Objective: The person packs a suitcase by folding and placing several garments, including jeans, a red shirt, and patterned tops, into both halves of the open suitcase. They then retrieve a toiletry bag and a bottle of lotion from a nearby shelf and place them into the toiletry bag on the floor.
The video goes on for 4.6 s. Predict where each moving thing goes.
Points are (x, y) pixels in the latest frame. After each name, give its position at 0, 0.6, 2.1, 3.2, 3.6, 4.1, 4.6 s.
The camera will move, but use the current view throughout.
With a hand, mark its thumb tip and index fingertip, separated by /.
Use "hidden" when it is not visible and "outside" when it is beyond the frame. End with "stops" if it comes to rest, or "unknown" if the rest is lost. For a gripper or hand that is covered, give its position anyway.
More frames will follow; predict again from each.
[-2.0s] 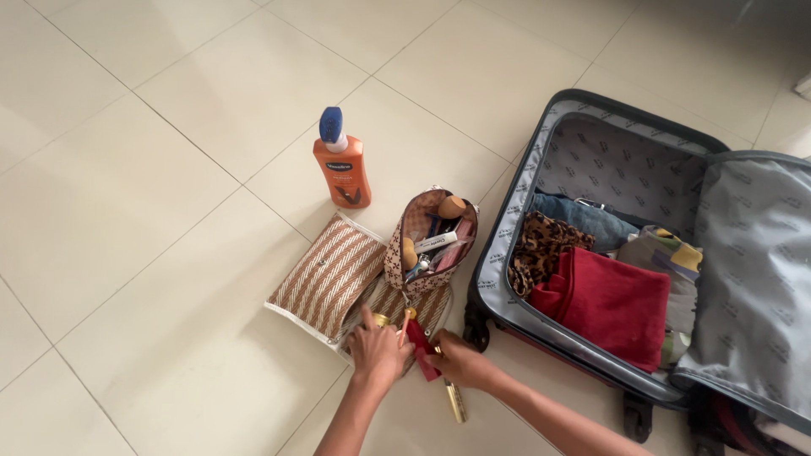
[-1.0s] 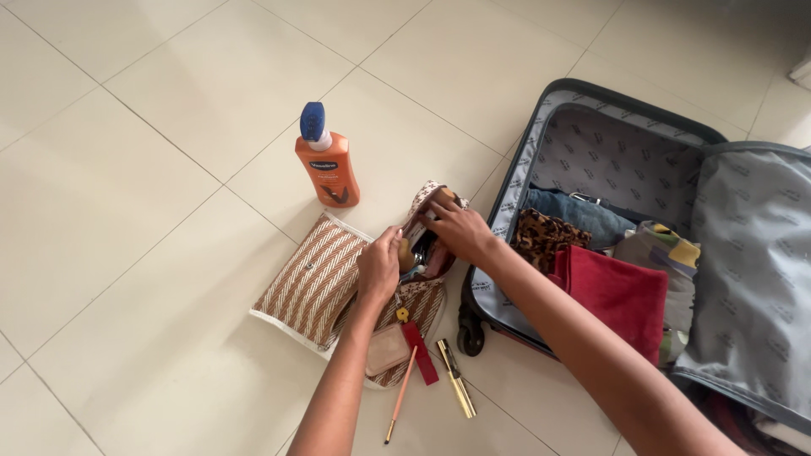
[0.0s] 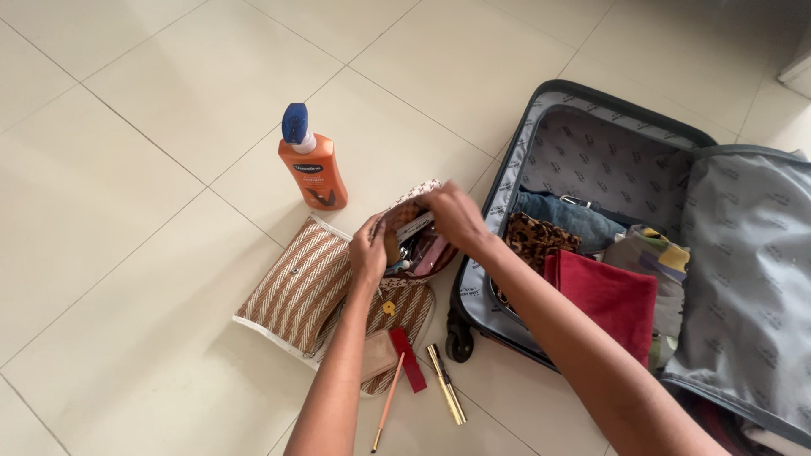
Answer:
patterned zip makeup pouch: (418, 236) (426, 237) (430, 224) stops
gold mascara tube: (445, 384) (445, 384) (445, 384) (446, 369) (412, 293) (412, 234) (409, 240)
left hand: (384, 223)/(384, 217) (397, 211)/(400, 207) (392, 231)/(392, 215) (398, 229)/(384, 217) stops
right hand: (439, 207)/(431, 206) (444, 213)/(434, 196) (401, 348)/(394, 320) (460, 368)/(437, 325) (426, 267)/(435, 256) (421, 217)/(437, 211) (444, 225)/(439, 200)

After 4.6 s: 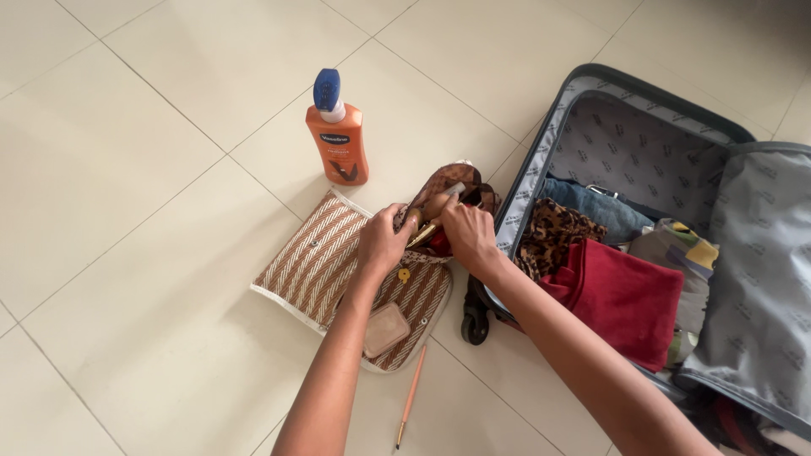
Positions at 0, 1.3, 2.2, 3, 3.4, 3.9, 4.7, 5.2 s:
thin pink makeup brush: (411, 396) (457, 241) (464, 227) stops
small bottle with gold cap: (377, 295) (377, 295) (377, 283) (440, 226) (483, 187) (475, 179) (465, 176) (458, 178)
left hand: (414, 218)/(402, 210) (412, 214)/(402, 206) (396, 207)/(395, 205) (430, 203)/(425, 185) (425, 180)/(429, 181) (425, 180)/(435, 171) (426, 198)/(423, 176) (422, 199)/(421, 182)
right hand: (462, 218)/(458, 192) (457, 216)/(441, 216) (387, 319)/(391, 284) (364, 316)/(367, 279) (469, 212)/(479, 188) (471, 189)/(478, 165) (451, 193)/(466, 171) (453, 211)/(459, 171)

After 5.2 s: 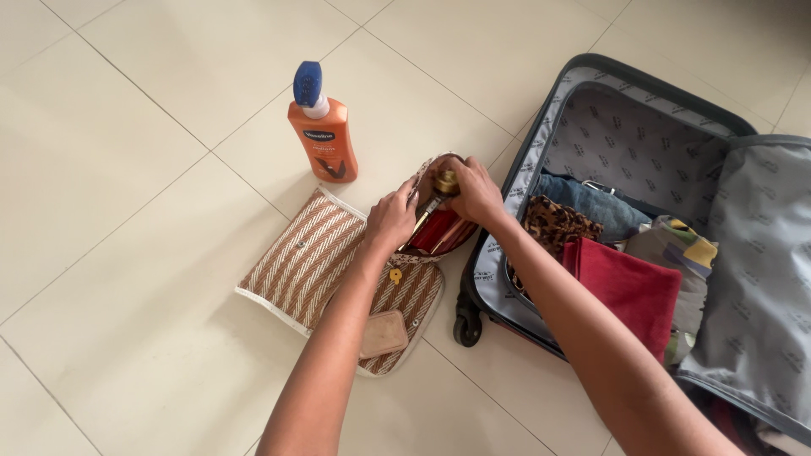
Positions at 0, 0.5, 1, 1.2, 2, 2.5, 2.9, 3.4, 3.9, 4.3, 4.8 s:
patterned zip makeup pouch: (440, 212) (434, 213) (430, 215) (427, 219) (428, 224) (436, 225) (437, 227) (434, 227) (434, 227) (433, 226) (424, 231)
small bottle with gold cap: (446, 182) (437, 196) stops
left hand: (413, 197)/(412, 180) (400, 188)/(402, 180) (407, 211)/(404, 197) (415, 215)/(409, 192) (419, 239)/(413, 201) (423, 230)/(396, 212) (418, 231)/(395, 217) (406, 307)/(396, 291) (409, 285)/(408, 275) (411, 279)/(409, 287) (409, 287)/(410, 295)
right hand: (444, 210)/(451, 169) (458, 265)/(458, 230) (446, 243)/(434, 235) (447, 247)/(434, 238) (441, 258)/(426, 247) (426, 310)/(408, 296) (410, 296)/(402, 290) (416, 297)/(414, 292) (420, 292)/(418, 293) (433, 241)/(422, 231) (442, 193)/(432, 195)

